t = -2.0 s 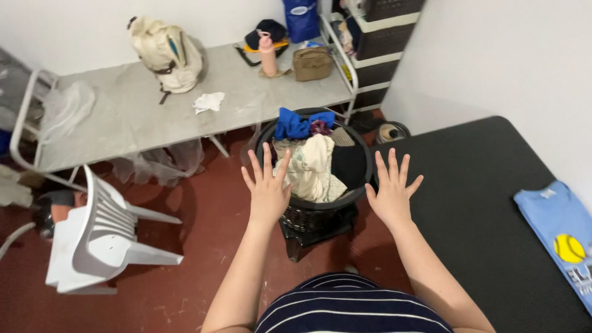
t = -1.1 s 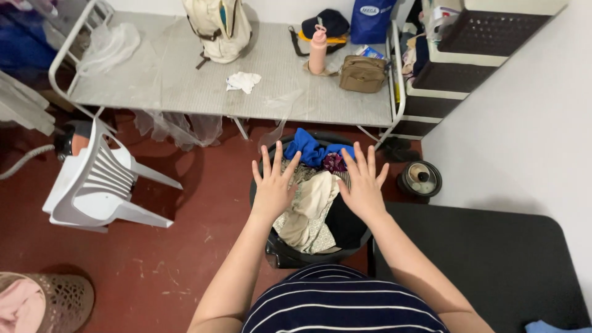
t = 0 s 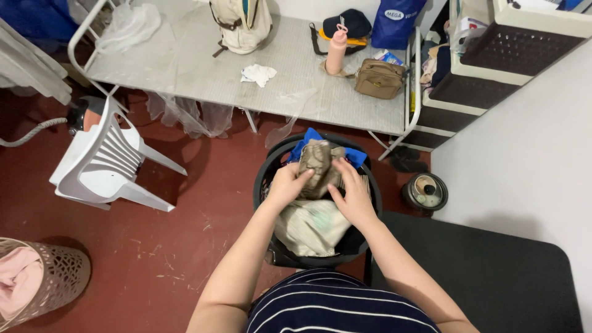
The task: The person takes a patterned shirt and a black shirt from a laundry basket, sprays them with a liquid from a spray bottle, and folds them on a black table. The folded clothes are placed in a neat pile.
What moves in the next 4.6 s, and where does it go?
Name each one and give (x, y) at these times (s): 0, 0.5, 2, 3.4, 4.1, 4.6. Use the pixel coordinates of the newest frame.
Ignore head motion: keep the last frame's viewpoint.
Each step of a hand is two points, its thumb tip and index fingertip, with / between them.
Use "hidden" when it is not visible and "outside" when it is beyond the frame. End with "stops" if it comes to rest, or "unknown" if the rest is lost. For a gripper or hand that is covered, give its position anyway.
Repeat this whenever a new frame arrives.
tan patterned shirt: (317, 165) (312, 150) (340, 177) (426, 263) outside outside
left hand: (316, 171)/(311, 176) (304, 133)/(301, 134) (317, 193)/(302, 157) (426, 204)/(433, 200) outside outside
right hand: (328, 187)/(331, 162) (305, 213)/(320, 178) (377, 147)/(372, 147) (456, 242)/(472, 213) outside outside

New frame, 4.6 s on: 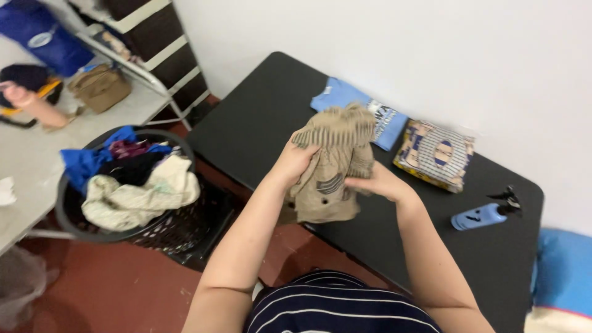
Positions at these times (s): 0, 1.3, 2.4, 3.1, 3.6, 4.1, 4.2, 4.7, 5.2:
tan patterned shirt: (331, 165) (400, 180) (375, 177) (388, 179) (393, 167) (396, 149) (398, 144) (391, 154) (401, 148)
blue spray bottle with black trigger: (486, 215) (486, 215) (418, 207) (421, 212) (435, 217) (438, 223) (436, 222) (433, 224) (435, 217)
left hand: (335, 137)/(326, 121) (386, 120)/(399, 126) (376, 120)/(383, 132) (393, 120)/(390, 136) (413, 128)/(408, 136) (413, 128)/(408, 125) (408, 116)/(400, 121) (399, 123)/(402, 137) (413, 144)/(401, 146)
right hand: (340, 184)/(342, 160) (506, 209)/(564, 223) (405, 184)/(415, 161) (424, 189)/(437, 168) (438, 195)/(448, 174) (431, 192)/(441, 176) (432, 193)/(442, 175) (430, 197)/(437, 178) (438, 193)/(446, 175)

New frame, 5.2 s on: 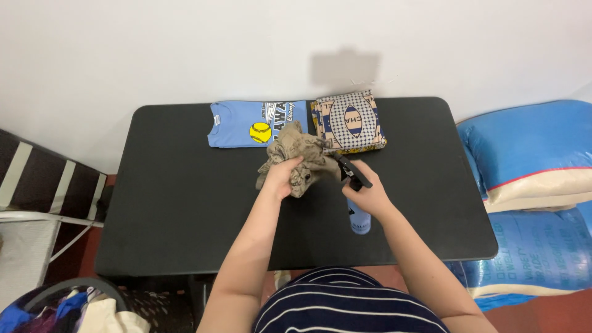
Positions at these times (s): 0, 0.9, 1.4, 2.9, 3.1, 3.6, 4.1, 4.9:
tan patterned shirt: (298, 157) (287, 163) (301, 171) (297, 161) (308, 173) (307, 182) (292, 168) (326, 158)
blue spray bottle with black trigger: (357, 208) (353, 205) (358, 203) (351, 190) (359, 194) (368, 193) (350, 201) (376, 176)
left hand: (304, 151)/(298, 153) (287, 147)/(280, 144) (290, 137)/(286, 137) (324, 162)/(309, 143) (325, 170)/(304, 141) (293, 121)/(285, 125) (295, 111)/(280, 121) (308, 148)/(304, 141)
right hand: (347, 186)/(344, 164) (343, 187)/(338, 175) (347, 178)/(340, 155) (351, 173)/(354, 137) (359, 177)/(360, 156) (350, 177)/(353, 150) (336, 188)/(329, 171) (373, 148)/(382, 109)

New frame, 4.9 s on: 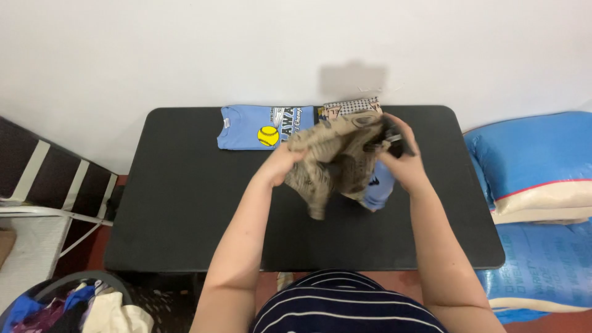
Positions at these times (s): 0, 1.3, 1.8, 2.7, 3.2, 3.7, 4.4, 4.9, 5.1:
tan patterned shirt: (333, 159) (311, 154) (311, 169) (314, 183) (313, 180) (314, 181) (312, 194) (296, 185) (287, 180)
blue spray bottle with black trigger: (381, 178) (349, 220) (379, 191) (385, 203) (385, 197) (396, 189) (394, 183) stops
left hand: (315, 150)/(312, 143) (277, 105)/(294, 103) (288, 161)/(262, 155) (315, 142)/(317, 134) (317, 146)/(313, 140) (316, 148)/(309, 142) (335, 166)/(331, 151) (262, 172)/(261, 160) (247, 162)/(251, 146)
right hand: (379, 150)/(389, 113) (348, 191)/(345, 167) (370, 167)/(371, 152) (366, 185)/(361, 160) (376, 175)/(393, 156) (388, 180)/(418, 164) (328, 188)/(332, 168) (331, 148)/(328, 148) (316, 182)/(311, 159)

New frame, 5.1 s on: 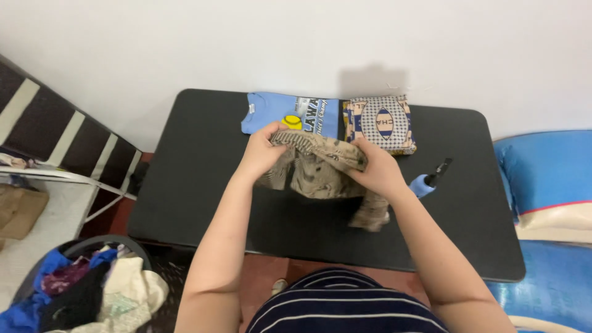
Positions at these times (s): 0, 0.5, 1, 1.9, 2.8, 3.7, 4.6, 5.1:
tan patterned shirt: (319, 168) (283, 157) (284, 125) (296, 169) (301, 164) stops
left hand: (288, 145)/(293, 130) (205, 130)/(208, 114) (166, 74)/(187, 64) (247, 193)/(247, 191) (258, 189)/(249, 171) (260, 162)/(257, 146) (299, 178)/(297, 163) (253, 183)/(246, 167)
right hand: (352, 172)/(350, 149) (375, 164)/(371, 156) (409, 134)/(394, 110) (373, 215)/(365, 209) (341, 191)/(353, 182) (336, 165)/(347, 153) (317, 193)/(322, 179) (355, 198)/(368, 187)

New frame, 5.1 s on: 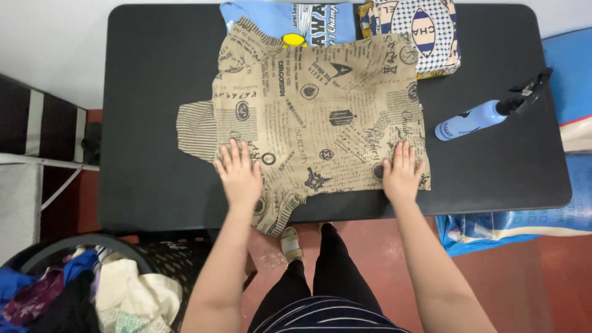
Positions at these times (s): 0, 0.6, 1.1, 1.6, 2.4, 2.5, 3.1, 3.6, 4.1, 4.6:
tan patterned shirt: (313, 122) (308, 123) (314, 147) (308, 135) (308, 134) (308, 134) (308, 134) (299, 146) (299, 151) (301, 146)
left hand: (259, 162)/(244, 142) (263, 193)/(275, 173) (246, 220)/(248, 202) (242, 140)/(230, 125) (295, 154)/(276, 131) (294, 155)/(275, 133) (293, 161)/(275, 136) (251, 138)/(247, 129) (221, 183)/(222, 180) (237, 149)/(232, 145)
right hand: (384, 160)/(399, 144) (388, 179)/(370, 165) (431, 194)/(429, 183) (412, 147)/(420, 132) (310, 177)/(314, 150) (353, 163)/(357, 143) (385, 158)/(397, 140) (277, 160)/(282, 136) (285, 174)/(283, 166) (279, 164)/(280, 156)

